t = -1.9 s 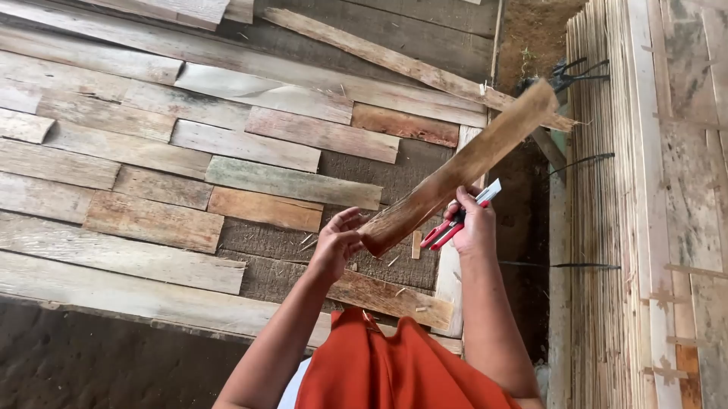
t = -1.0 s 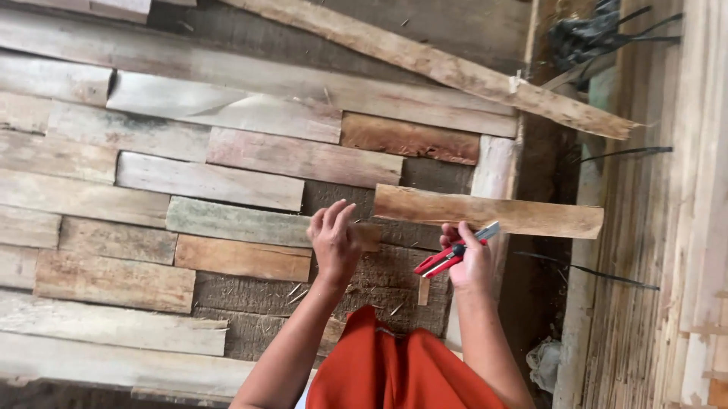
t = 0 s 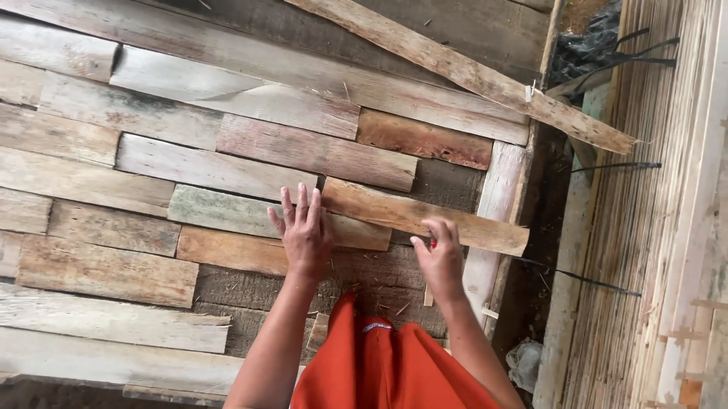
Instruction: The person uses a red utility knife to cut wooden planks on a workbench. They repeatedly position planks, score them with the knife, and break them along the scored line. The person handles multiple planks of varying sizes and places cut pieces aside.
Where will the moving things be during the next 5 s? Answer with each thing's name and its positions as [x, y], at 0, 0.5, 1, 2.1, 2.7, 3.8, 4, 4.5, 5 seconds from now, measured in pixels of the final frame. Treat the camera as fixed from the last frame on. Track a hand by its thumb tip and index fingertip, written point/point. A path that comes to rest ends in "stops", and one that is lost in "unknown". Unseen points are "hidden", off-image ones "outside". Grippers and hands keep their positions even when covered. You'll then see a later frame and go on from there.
red utility knife: [432, 243] [425, 226] [422, 222] [464, 227] [491, 229] [469, 223] [470, 222] [465, 221] [474, 230]
left hand: [322, 214]/[318, 192] [315, 212]/[305, 187] [318, 220]/[319, 189] [424, 227]/[437, 194] [428, 223]/[436, 195] [421, 231]/[444, 202] [395, 217]/[383, 185] [394, 217]/[376, 188] [394, 219]/[376, 188]
right hand: [411, 240]/[424, 223] [419, 233]/[415, 196] [419, 229]/[413, 191] [460, 236]/[464, 200] [483, 236]/[490, 214] [456, 236]/[465, 198] [455, 236]/[464, 200] [454, 236]/[463, 203] [461, 234]/[472, 217]

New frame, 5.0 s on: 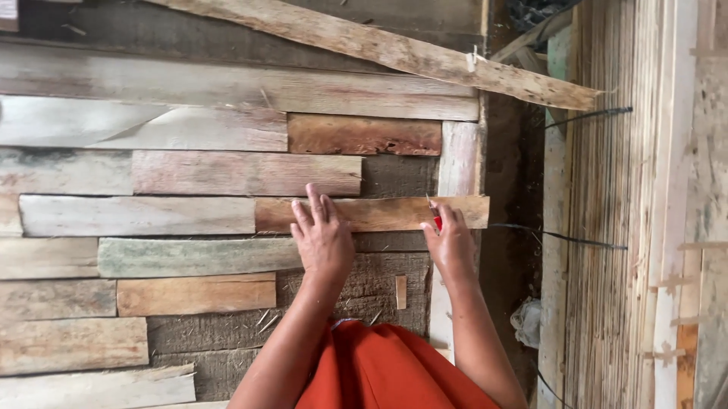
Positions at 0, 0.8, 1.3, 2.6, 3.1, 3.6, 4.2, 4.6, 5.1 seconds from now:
red utility knife: [438, 223] [449, 228] [442, 216] [449, 283] [444, 255] [446, 269] [448, 283] [443, 298] [469, 245]
orange-brown wood strip: [372, 214] [363, 217] [362, 220] [362, 221] [363, 220] [363, 219] [363, 219] [344, 220] [339, 219]
left hand: [348, 229]/[324, 200] [428, 223]/[425, 191] [430, 225]/[426, 191] [431, 222]/[426, 191] [431, 222]/[431, 192] stops
right hand: [424, 229]/[434, 209] [444, 223]/[448, 225] [438, 222]/[440, 222] [442, 246]/[440, 252] [439, 221]/[444, 223] [437, 222]/[439, 222] [441, 239]/[440, 240] [443, 262]/[439, 257] [461, 231]/[481, 225]

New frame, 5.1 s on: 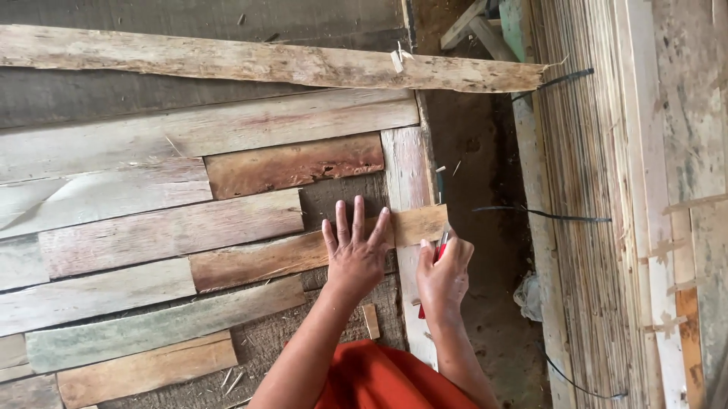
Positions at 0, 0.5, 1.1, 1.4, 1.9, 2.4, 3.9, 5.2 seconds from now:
red utility knife: [435, 259] [396, 265] [402, 253] [399, 238] [397, 234] [398, 257] [382, 309] [408, 362]
small narrow wood scrap: [371, 322] [371, 322] [371, 322] [371, 322] [371, 322] [371, 322] [372, 312] [391, 347]
tan rectangular wood offcut: [421, 225] [411, 253] [423, 225] [423, 225] [423, 225] [423, 225] hidden hidden
left hand: [385, 245]/[385, 211] [387, 249]/[389, 212] [389, 246]/[385, 210] [391, 243]/[385, 210] [392, 241]/[385, 209] [387, 245]/[383, 211] outside [344, 385]/[345, 377]
right hand: [424, 245]/[444, 235] [386, 253]/[389, 258] [402, 246]/[403, 250] [394, 234]/[401, 235] [392, 235]/[399, 232] [388, 257]/[397, 262] [364, 327]/[382, 312] [386, 364]/[394, 340]

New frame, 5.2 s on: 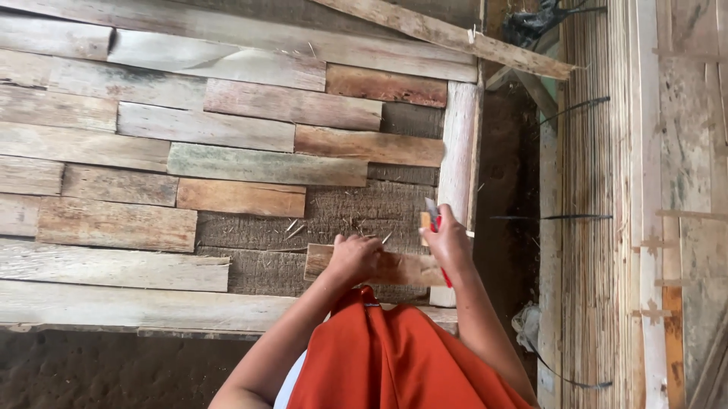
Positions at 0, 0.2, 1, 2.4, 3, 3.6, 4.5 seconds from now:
red utility knife: [438, 236] [467, 226] [396, 184] [432, 101] [443, 40] [501, 92] [430, 200]
long speckled wood strip: [415, 25] [415, 25] [415, 25] [415, 25] [410, 16] [453, 58] [364, 246]
short brown wood plank: [375, 267] [390, 275] [382, 270] stops
small narrow wood scrap: [425, 227] [458, 213] [407, 215] stops
left hand: [377, 259]/[378, 255] [387, 263]/[388, 260] [363, 192]/[355, 154] [403, 125]/[397, 91] [435, 31]/[417, 36] [428, 48]/[435, 50] [370, 246]/[377, 252]
right hand: [421, 233]/[429, 220] [458, 223]/[466, 214] [378, 186]/[383, 179] [421, 102]/[422, 99] [434, 53]/[436, 31] [478, 109]/[497, 73] [419, 205]/[419, 201]

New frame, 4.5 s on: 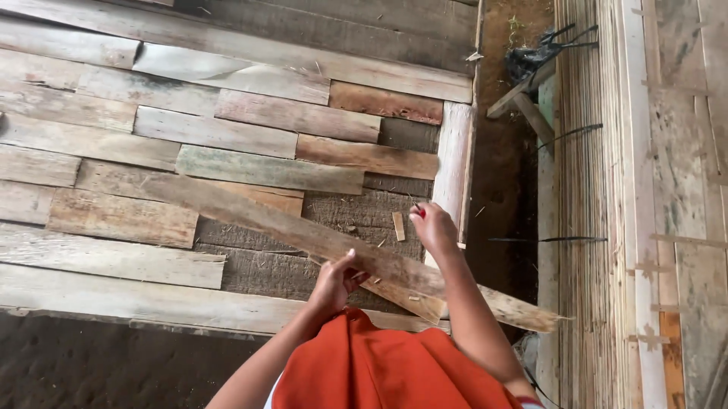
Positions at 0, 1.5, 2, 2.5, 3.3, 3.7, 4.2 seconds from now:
red utility knife: [421, 212] [390, 262] [454, 227] [449, 276] [433, 252] [434, 258] [404, 237]
long speckled wood strip: [353, 252] [329, 248] [323, 247] [307, 205] [290, 198] [255, 178] [302, 130]
short brown wood plank: [392, 292] [378, 287] [440, 210] [436, 227] [451, 207] [440, 222] [369, 221]
left hand: [358, 252]/[366, 259] [345, 258]/[344, 267] [349, 252]/[349, 250] [349, 207]/[345, 195] [282, 200]/[279, 197] [282, 185]/[277, 175] [298, 162]/[300, 136]
right hand: [410, 218]/[410, 213] [375, 283]/[380, 259] [438, 228]/[453, 233] [425, 247]/[431, 251] [449, 218]/[448, 230] [443, 229]/[443, 239] [381, 241]/[380, 240]

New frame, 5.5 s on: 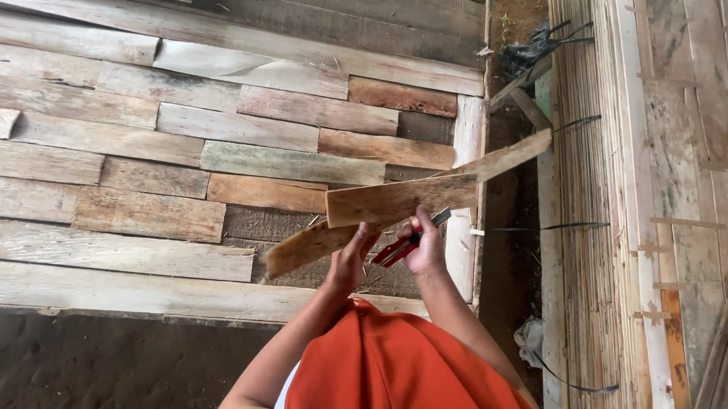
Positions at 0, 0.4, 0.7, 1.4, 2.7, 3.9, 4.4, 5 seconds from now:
red utility knife: [409, 240] [440, 236] [424, 244] [430, 248] [480, 233] [442, 232] [423, 275] [433, 276]
long speckled wood strip: [404, 204] [380, 203] [333, 206] [302, 196] [269, 225] stops
short brown wood plank: [403, 200] [442, 198] [423, 211] [428, 214] [458, 220] [416, 230] [407, 232] [418, 231]
left hand: [365, 220]/[368, 210] [297, 199]/[313, 194] [305, 208]/[316, 204] [320, 209]/[322, 206] [307, 231]/[299, 209] [298, 236]/[299, 239] [370, 234]/[373, 227] [402, 239]/[416, 221]
right hand: [418, 205]/[418, 223] [452, 205]/[450, 224] [435, 215]/[436, 231] [435, 219]/[440, 229] [463, 220]/[474, 217] [421, 231]/[427, 228] [387, 257]/[413, 234] [405, 264]/[427, 239]

